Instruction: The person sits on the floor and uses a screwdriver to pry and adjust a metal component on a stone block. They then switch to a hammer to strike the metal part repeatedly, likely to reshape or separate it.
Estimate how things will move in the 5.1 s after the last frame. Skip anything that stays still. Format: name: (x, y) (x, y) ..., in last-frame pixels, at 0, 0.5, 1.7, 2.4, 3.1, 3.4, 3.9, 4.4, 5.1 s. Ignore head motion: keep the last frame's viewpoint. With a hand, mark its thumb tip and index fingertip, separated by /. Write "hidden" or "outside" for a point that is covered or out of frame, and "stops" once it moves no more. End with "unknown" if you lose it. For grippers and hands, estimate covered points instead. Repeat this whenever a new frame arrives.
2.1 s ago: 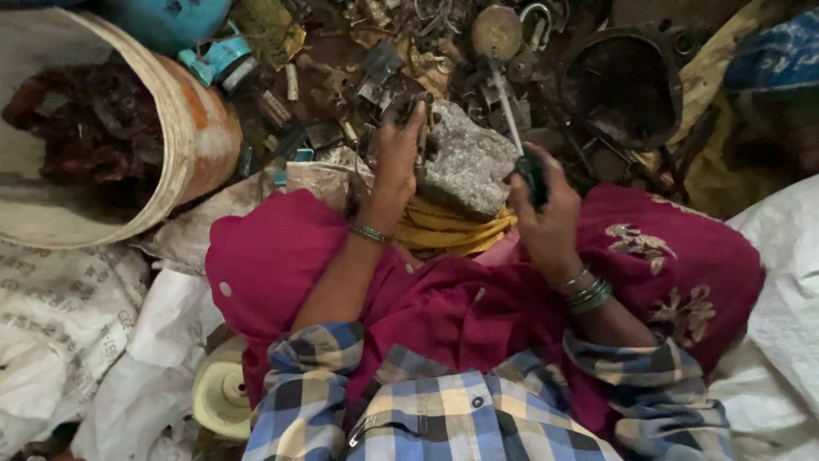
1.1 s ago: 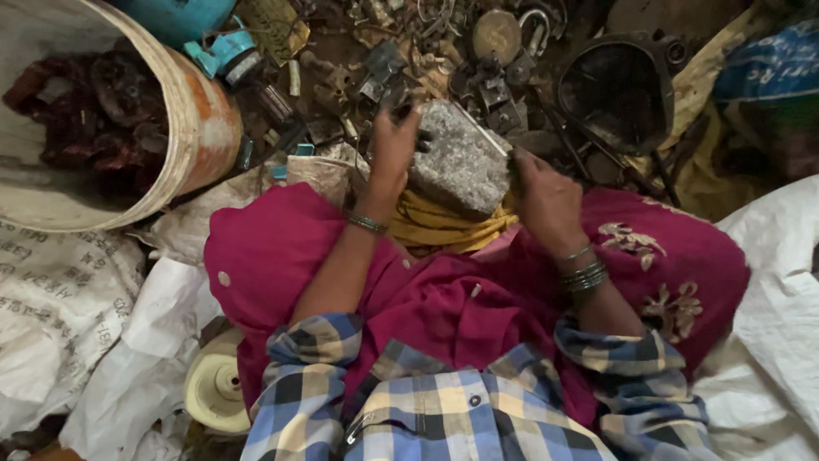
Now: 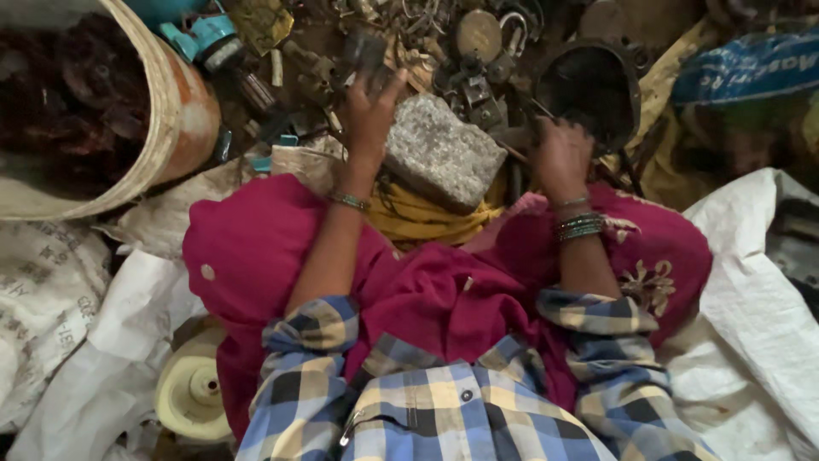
green-handled screwdriver: (545, 113) hidden hidden (564, 111) stops
round brass padlock: (479, 36) (468, 39) (524, 77) (460, 141) (449, 147) (445, 144) (451, 141) (456, 117) (462, 118)
dark round metal housing: (589, 92) (589, 92) (589, 92) (589, 92) (589, 92) (589, 92) (589, 92) (587, 87) (634, 24)
left hand: (402, 74)/(388, 54) (387, 65)/(363, 34) (446, 105)/(426, 76) (443, 122)/(443, 120) (446, 141)/(417, 121) (436, 128)/(417, 123) (444, 120)/(433, 114) (451, 130)/(437, 104) (451, 133)/(435, 112)
right hand: (537, 143)/(539, 121) (448, 52)/(497, 21) (569, 64)/(533, 52) (513, 145)/(505, 136) (553, 150)/(564, 138) (555, 161)/(572, 162) (556, 144)/(565, 147) (605, 69)/(642, 51) (675, 16)/(688, 7)

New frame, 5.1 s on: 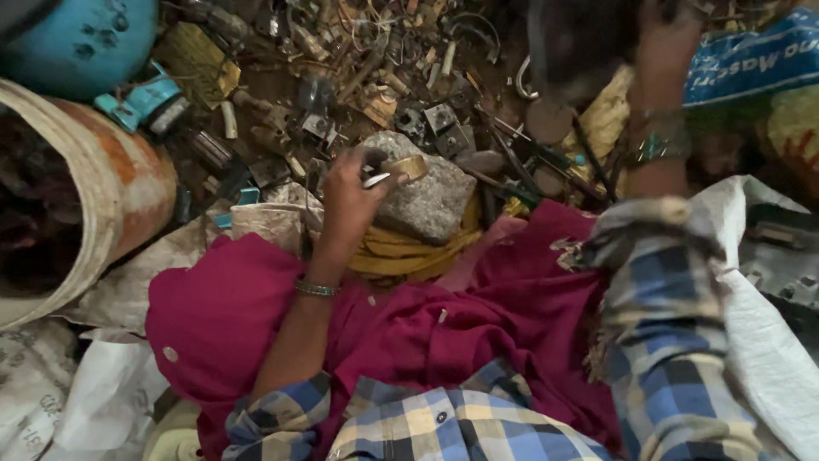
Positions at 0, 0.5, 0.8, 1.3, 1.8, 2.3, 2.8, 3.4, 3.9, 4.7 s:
green-handled screwdriver: (527, 141) (527, 141) (527, 141) (527, 141) (547, 112) (561, 90) (580, 97) stops
round brass padlock: (406, 169) (409, 165) (415, 166) (406, 169) (401, 161) (406, 166) (405, 166) (411, 165) (396, 156) (386, 142)
dark round metal housing: (582, 38) (503, 40) stops
dark metal pliers: (514, 164) (514, 164) (514, 164) (514, 164) (514, 164) (552, 123) (557, 115) (564, 120) stops
left hand: (401, 176)/(381, 156) (400, 178)/(385, 153) (398, 172)/(380, 157) (394, 172)/(374, 163) (391, 163)/(360, 166) (394, 167)/(363, 165) (393, 167)/(365, 168) (387, 172)/(377, 168) (369, 147)/(357, 140) (353, 129)/(336, 130)
right hand: (629, 18)/(642, 6) (535, 121)/(531, 107) (539, 128)/(543, 126) (522, 119)/(524, 100) (533, 106)/(543, 99) (564, 126)/(575, 121) (528, 170)/(536, 158) (579, 146)/(585, 139) (495, 191)/(499, 184) (490, 207)/(511, 193)

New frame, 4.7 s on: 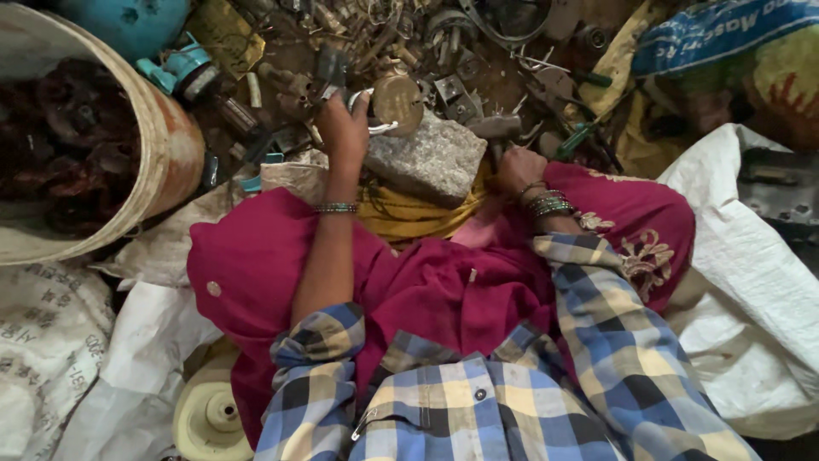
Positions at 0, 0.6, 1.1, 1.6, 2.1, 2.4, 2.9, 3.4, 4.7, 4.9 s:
round brass padlock: (397, 104) (402, 108) (418, 109) (420, 119) (395, 112) (407, 116) (405, 107) (410, 120) stops
hammer: (495, 138) (496, 138) (511, 116) (534, 60) (417, 150) (474, 106) (419, 143) (630, 198) (603, 188) (596, 211)
left hand: (368, 90)/(352, 93) (376, 92)/(363, 95) (405, 102)/(391, 88) (402, 122)/(398, 98) (386, 117)/(381, 117) (388, 119)/(379, 111) (379, 119)/(379, 106) (388, 121)/(383, 117) (383, 116)/(374, 115) (384, 120)/(375, 111)
right hand: (490, 176)/(509, 163) (488, 151)/(501, 156) (497, 147)/(512, 139) (545, 84)/(539, 63) (434, 172)/(440, 172) (496, 156)/(505, 143) (445, 166)/(450, 160) (562, 195)/(560, 188) (677, 209)/(643, 189) (622, 197)/(606, 188)

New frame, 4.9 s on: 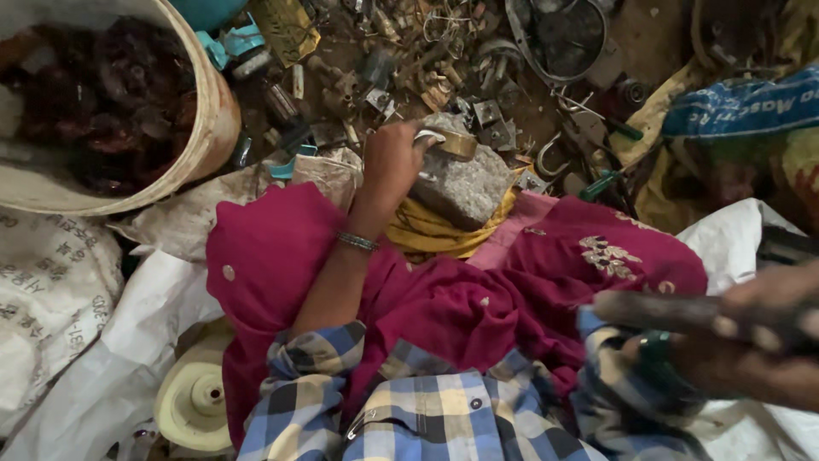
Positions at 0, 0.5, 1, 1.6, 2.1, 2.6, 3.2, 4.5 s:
round brass padlock: (456, 145) (448, 141) (447, 136) (443, 146) (429, 146) (433, 148) (465, 159) (459, 157)
hammer: (736, 320) (534, 192) (738, 294) (524, 202) (513, 206) (511, 207) (512, 205) (733, 250)
left hand: (435, 140)/(426, 129) (429, 138)/(412, 141) (428, 133)/(417, 134) (424, 156)/(414, 139) (401, 159)/(381, 154) (427, 168)/(397, 155) (451, 179)/(451, 155) (427, 161)/(432, 156)
right hand: (687, 272)/(667, 257) (526, 199)/(522, 205) (622, 248)/(611, 237) (522, 212)/(514, 221) (509, 213)/(504, 222) (507, 215)/(502, 223) (507, 213)/(502, 222) (694, 224)/(664, 217)

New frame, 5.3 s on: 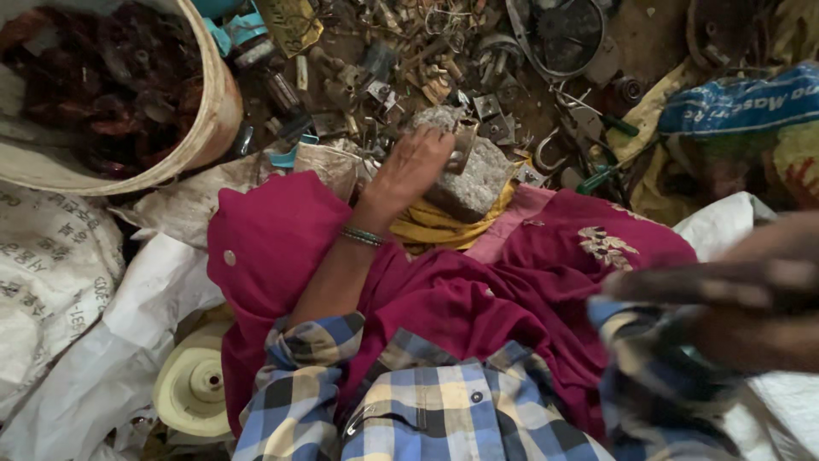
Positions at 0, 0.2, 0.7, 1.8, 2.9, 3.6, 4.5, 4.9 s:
round brass padlock: (459, 146) (462, 148) (455, 149) (440, 133) (432, 144) (438, 143) stops
hammer: (742, 284) (738, 266) (547, 204) (522, 206) (522, 206) (605, 186) (756, 263) (510, 168)
left hand: (437, 149)/(441, 148) (439, 149)/(444, 145) (434, 150)/(441, 141) (433, 136)/(404, 130) (421, 173)/(406, 130) (431, 170)/(410, 135) (420, 169)/(411, 130) (426, 174)/(420, 135)
right hand: (659, 240)/(638, 223) (628, 227)/(618, 210) (540, 207)/(535, 221) (516, 212)/(514, 226) (514, 212)/(508, 228) (564, 239)/(571, 216) (667, 239)/(670, 216) (496, 194)/(506, 165)

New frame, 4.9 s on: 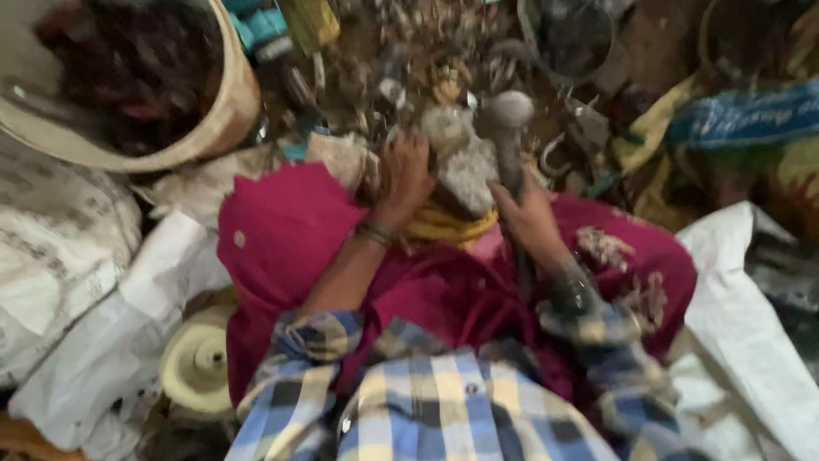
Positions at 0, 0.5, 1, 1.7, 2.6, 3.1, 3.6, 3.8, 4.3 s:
round brass padlock: (445, 138) (449, 140) (448, 137) (449, 144) (448, 145) (445, 148) (443, 149) (442, 148) (437, 156)
hammer: (509, 164) (738, 235) (566, 153) (522, 159) (507, 164) (502, 194) (512, 182) (656, 184) (517, 182)
left hand: (430, 173)/(425, 135) (428, 167)/(425, 138) (430, 161)/(424, 129) (424, 167)/(425, 140) (423, 169)/(424, 136) (418, 157)/(432, 128) (416, 159)/(425, 132) (417, 162)/(424, 137) (412, 169)/(425, 130)
right hand: (495, 188)/(506, 162) (588, 209)/(589, 195) (552, 183)/(551, 181) (511, 168)/(515, 163) (494, 185)/(494, 188) (496, 209)/(497, 218) (498, 208)/(499, 211) (596, 200)/(621, 175) (500, 197)/(507, 187)

